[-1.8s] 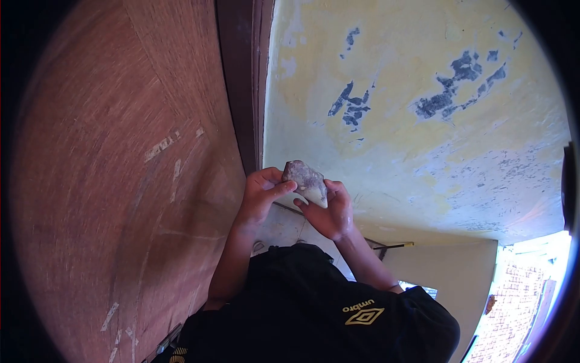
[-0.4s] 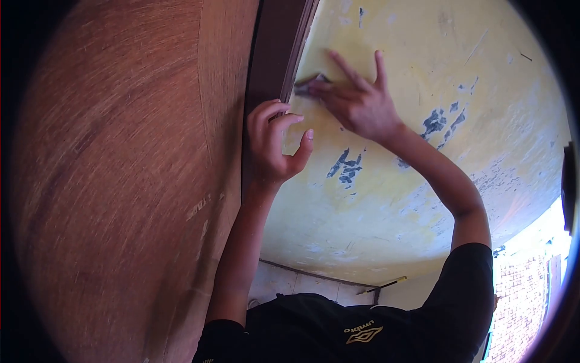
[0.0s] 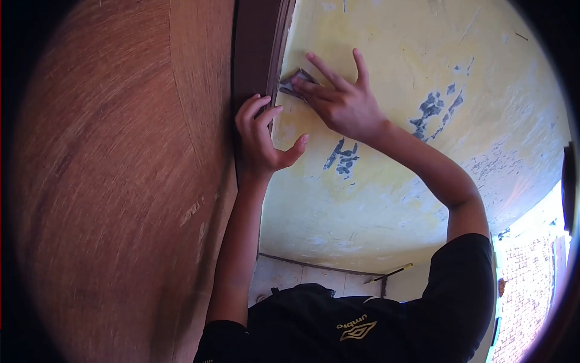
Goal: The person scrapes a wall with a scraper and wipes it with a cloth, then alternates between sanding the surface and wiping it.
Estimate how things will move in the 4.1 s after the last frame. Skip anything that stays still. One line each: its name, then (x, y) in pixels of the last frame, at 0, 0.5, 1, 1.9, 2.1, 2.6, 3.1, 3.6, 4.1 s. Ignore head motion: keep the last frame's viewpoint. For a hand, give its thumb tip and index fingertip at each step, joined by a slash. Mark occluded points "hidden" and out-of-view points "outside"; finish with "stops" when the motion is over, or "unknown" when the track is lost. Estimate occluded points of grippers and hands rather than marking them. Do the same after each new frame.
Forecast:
folded piece of sandpaper: (295, 83) (297, 78) (299, 76) (293, 118) (314, 54) (297, 76) (289, 142) (313, 217) (384, 255)
left hand: (306, 133)/(277, 105) (301, 131)/(271, 106) (309, 141)/(277, 112) (314, 149)/(273, 108) (316, 151)/(274, 110) (316, 152)/(275, 110) (317, 151)/(277, 108) (269, 211)/(263, 203) (379, 256)/(379, 252)
right hand: (310, 99)/(301, 90) (310, 95)/(299, 83) (311, 95)/(299, 84) (305, 125)/(292, 119) (322, 85)/(309, 75) (310, 104)/(294, 91) (303, 153)/(288, 145) (316, 224)/(307, 222) (391, 258)/(384, 254)

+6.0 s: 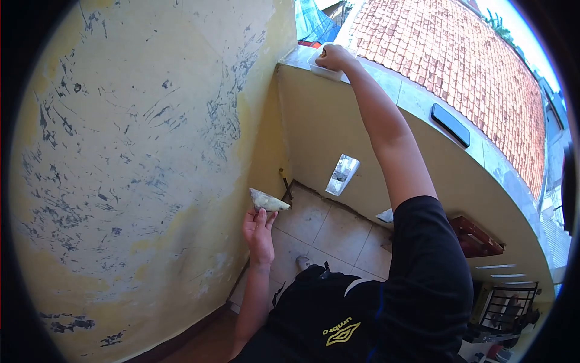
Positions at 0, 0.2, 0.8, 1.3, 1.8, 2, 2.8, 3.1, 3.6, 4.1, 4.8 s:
folded piece of sandpaper: (266, 201) (267, 192) (265, 196) (265, 175) (237, 188) (219, 201) (169, 293) (170, 317) (160, 345) (151, 351) outside
crumpled orange cloth: (324, 53) (326, 45) (328, 43) (324, 45) (268, 123) (212, 211) (128, 341) hidden hidden hidden outside
left hand: (261, 210)/(262, 207) (261, 203)/(262, 200) (257, 204)/(260, 198) (256, 184)/(259, 179) (232, 196)/(232, 196) (216, 208)/(216, 212) (168, 303)/(173, 302) (170, 325)/(173, 323) (163, 352)/(165, 348) (152, 358)/(153, 353) outside
right hand: (318, 62)/(322, 56) (319, 51)/(323, 48) (314, 46)/(326, 49) (321, 45)/(326, 48) (266, 122)/(267, 105) (220, 194)/(223, 172) (147, 292)/(148, 286) (172, 321)/(170, 317) (160, 346)/(158, 341) (159, 358)/(157, 353) outside

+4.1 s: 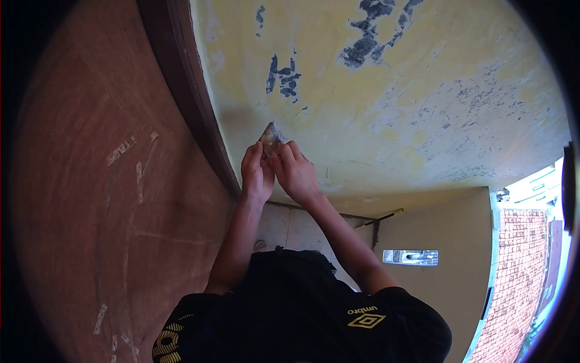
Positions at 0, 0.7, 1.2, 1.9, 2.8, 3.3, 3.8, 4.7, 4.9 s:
folded piece of sandpaper: (271, 141) (259, 133) (259, 149) (216, 114) (198, 119) (175, 140) (180, 140) (204, 118) (196, 118)
crumpled orange cloth: hidden (270, 157) (272, 118) outside outside outside (218, 66) outside outside
left hand: (256, 143)/(264, 144) (246, 138)/(244, 142) (250, 154)/(247, 156) (209, 122)/(210, 125) (187, 130)/(190, 131) (166, 152)/(170, 152) (171, 153)/(172, 149) (196, 130)/(196, 125) (189, 129)/(191, 122)
right hand: (275, 156)/(279, 152) (265, 152)/(270, 149) (260, 116)/(268, 111) outside outside outside (218, 76)/(216, 71) outside outside

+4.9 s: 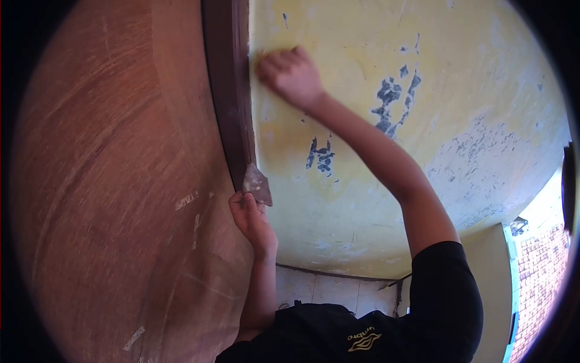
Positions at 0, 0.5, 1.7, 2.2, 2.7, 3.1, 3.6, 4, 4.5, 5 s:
folded piece of sandpaper: (256, 185) (298, 238) (438, 255) (425, 244) (371, 244) (325, 231) (271, 72) (267, 92) (271, 70) (269, 73)
crumpled orange cloth: (263, 64) (325, 281) (515, 269) stops
left hand: (252, 193)/(251, 188) (287, 237)/(287, 234) (435, 248)/(435, 247) (420, 238)/(421, 236) (358, 250)/(354, 251) (320, 244)/(311, 241) (257, 144)/(245, 140) (269, 136)/(245, 126) (266, 134)/(246, 125) (265, 133)/(242, 124)
right hand: (265, 72)/(266, 64) (320, 279)/(324, 286) (526, 272)/(525, 274) (431, 245)/(423, 243) (390, 243)/(369, 232) (335, 236)/(318, 227) (280, 88)/(262, 77) (278, 99)/(263, 94) (279, 81)/(269, 74) (277, 86)/(267, 79)

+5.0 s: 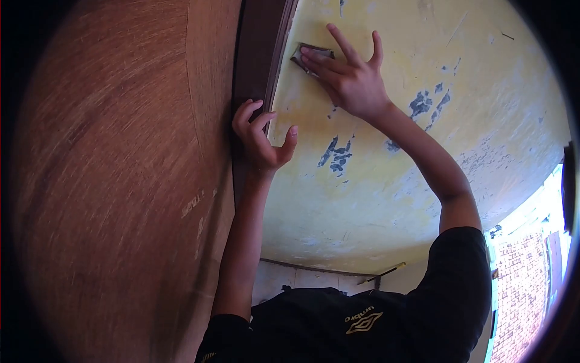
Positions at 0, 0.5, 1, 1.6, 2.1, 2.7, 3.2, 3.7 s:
folded piece of sandpaper: (311, 58) (311, 59) (296, 83) (291, 103) (291, 99) (313, 79) (307, 88) (299, 84)
left hand: (295, 127)/(271, 112) (293, 125)/(270, 112) (300, 132)/(273, 113) (303, 135)/(273, 114) (306, 135)/(273, 113) (305, 134)/(269, 112) (306, 136)/(271, 115) (311, 135)/(278, 113)
right hand: (318, 75)/(307, 64) (319, 76)/(304, 62) (310, 91)/(299, 79) (304, 111)/(293, 102) (302, 109)/(291, 100) (324, 86)/(313, 76) (319, 96)/(308, 89) (313, 97)/(304, 90)

